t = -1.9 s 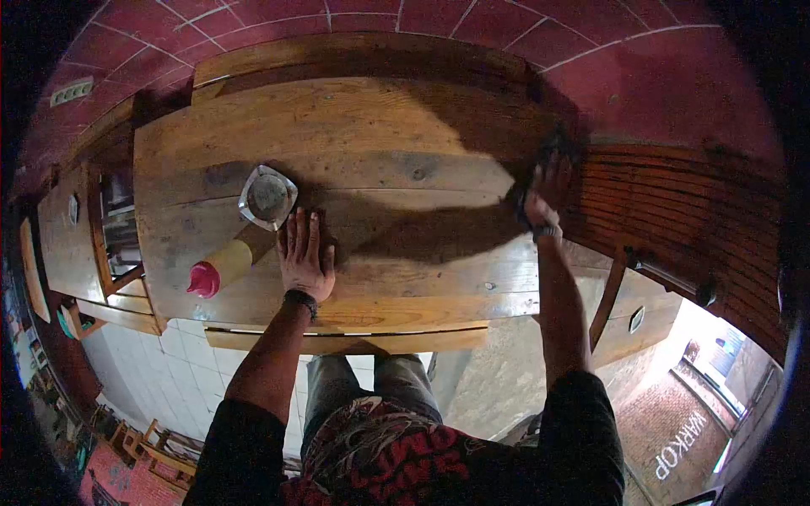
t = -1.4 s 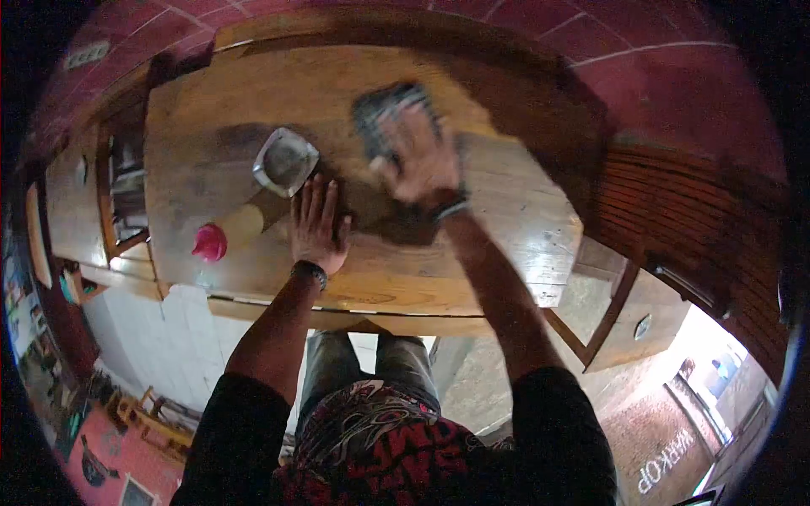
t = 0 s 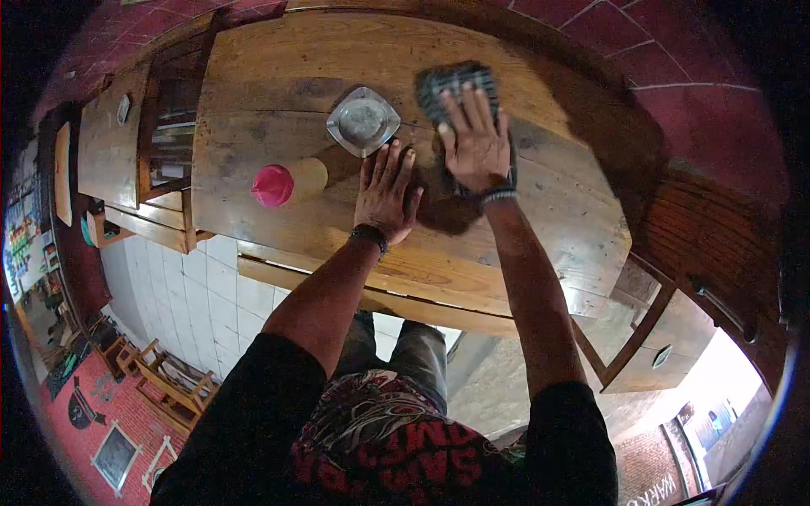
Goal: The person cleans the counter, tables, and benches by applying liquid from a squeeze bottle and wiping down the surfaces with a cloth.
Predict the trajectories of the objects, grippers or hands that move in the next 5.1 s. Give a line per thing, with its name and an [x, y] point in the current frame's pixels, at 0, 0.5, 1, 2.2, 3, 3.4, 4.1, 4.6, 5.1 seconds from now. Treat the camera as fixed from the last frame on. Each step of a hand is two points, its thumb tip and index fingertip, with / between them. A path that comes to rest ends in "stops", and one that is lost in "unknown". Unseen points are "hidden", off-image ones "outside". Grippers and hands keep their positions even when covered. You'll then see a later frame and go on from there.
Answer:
dark checkered cloth: [463, 116] [479, 202] [586, 276] [536, 239] [517, 157] [593, 225] [613, 140] [529, 234] [474, 241]
right hand: [461, 125]/[468, 93] [462, 221]/[481, 190] [580, 266]/[603, 262] [510, 251]/[537, 229] [489, 174]/[512, 145] [571, 220]/[596, 205] [586, 145]/[599, 127] [507, 240]/[535, 215] [445, 248]/[471, 219]

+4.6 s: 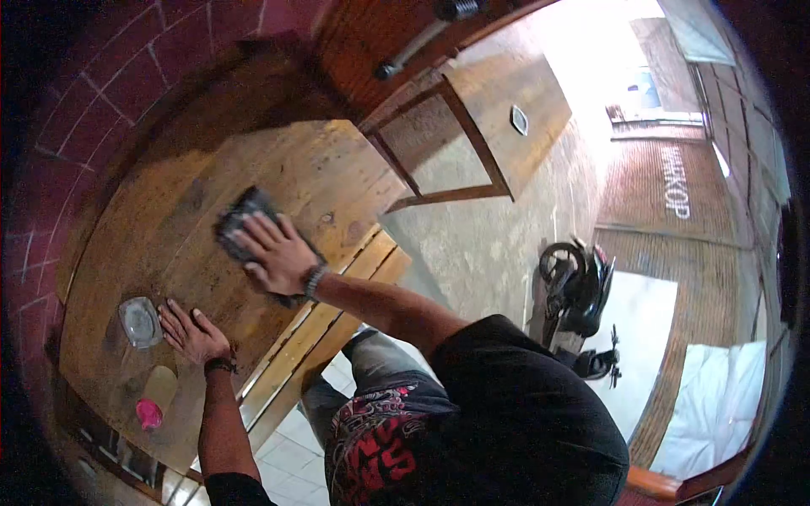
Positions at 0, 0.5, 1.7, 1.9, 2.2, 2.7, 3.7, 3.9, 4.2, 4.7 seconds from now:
dark checkered cloth: [257, 237] [242, 288] [235, 286] [221, 281] [225, 282] [229, 296] [134, 322] [226, 323] [137, 263] [191, 309]
square glass ashtray: [140, 321] [140, 321] [169, 239] [206, 191] [217, 190] stops
left hand: [195, 310]/[170, 298] [197, 309]/[173, 299] [193, 219]/[145, 235] [247, 177]/[184, 181] [249, 283]/[217, 271] [147, 402]/[139, 422] unknown
right hand: [251, 261]/[243, 223] [237, 316]/[221, 284] [231, 317]/[214, 284] [240, 329]/[223, 291] [233, 316]/[217, 283] [227, 319]/[210, 286] [145, 341]/[125, 323] [229, 346]/[209, 320] [139, 283]/[124, 255] [199, 327]/[179, 304]

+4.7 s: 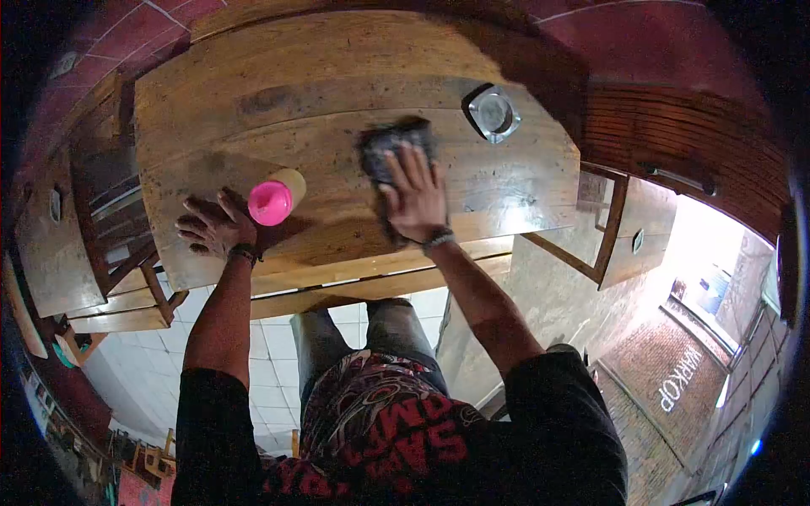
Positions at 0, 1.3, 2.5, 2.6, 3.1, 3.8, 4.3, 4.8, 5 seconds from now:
dark checkered cloth: [401, 167] [301, 132] [150, 172] [161, 167] [340, 204] [260, 221] [407, 199] [314, 119] [320, 224]
squeeze bottle with pink cap: [276, 197] [147, 255] [153, 243] [154, 242] [145, 240] stops
left hand: [224, 191]/[184, 201] [162, 242]/[155, 235] [186, 229]/[157, 229] [188, 229]/[155, 228] [192, 233]/[148, 236] [206, 231]/[176, 256] [218, 211]/[188, 247] stops
right hand: [388, 186]/[392, 152] [281, 156]/[288, 118] [148, 194]/[132, 174] [161, 188]/[145, 166] [330, 224]/[329, 189] [262, 240]/[248, 209] [388, 209]/[402, 176] [307, 151]/[296, 116] [327, 249]/[302, 224]

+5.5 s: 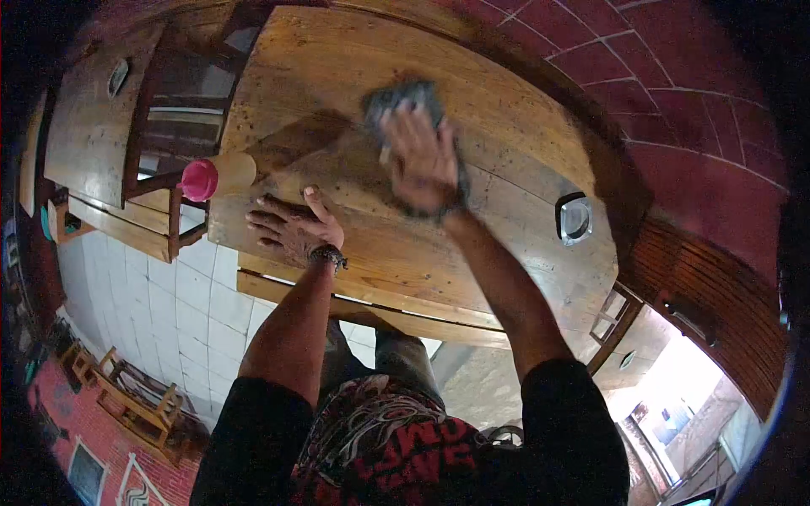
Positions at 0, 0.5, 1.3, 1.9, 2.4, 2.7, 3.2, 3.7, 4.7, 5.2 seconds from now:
dark checkered cloth: [409, 130] [477, 82] [365, 93] [490, 173] [262, 82] [381, 35] [469, 135] [386, 235] [271, 232] [279, 234]
right hand: [389, 160]/[391, 121] [441, 83]/[459, 55] [345, 113]/[344, 79] [484, 202]/[468, 172] [247, 103]/[233, 84] [358, 41]/[371, 12] [447, 144]/[466, 115] [365, 249]/[382, 217] [260, 240]/[269, 215] [267, 240]/[278, 215]

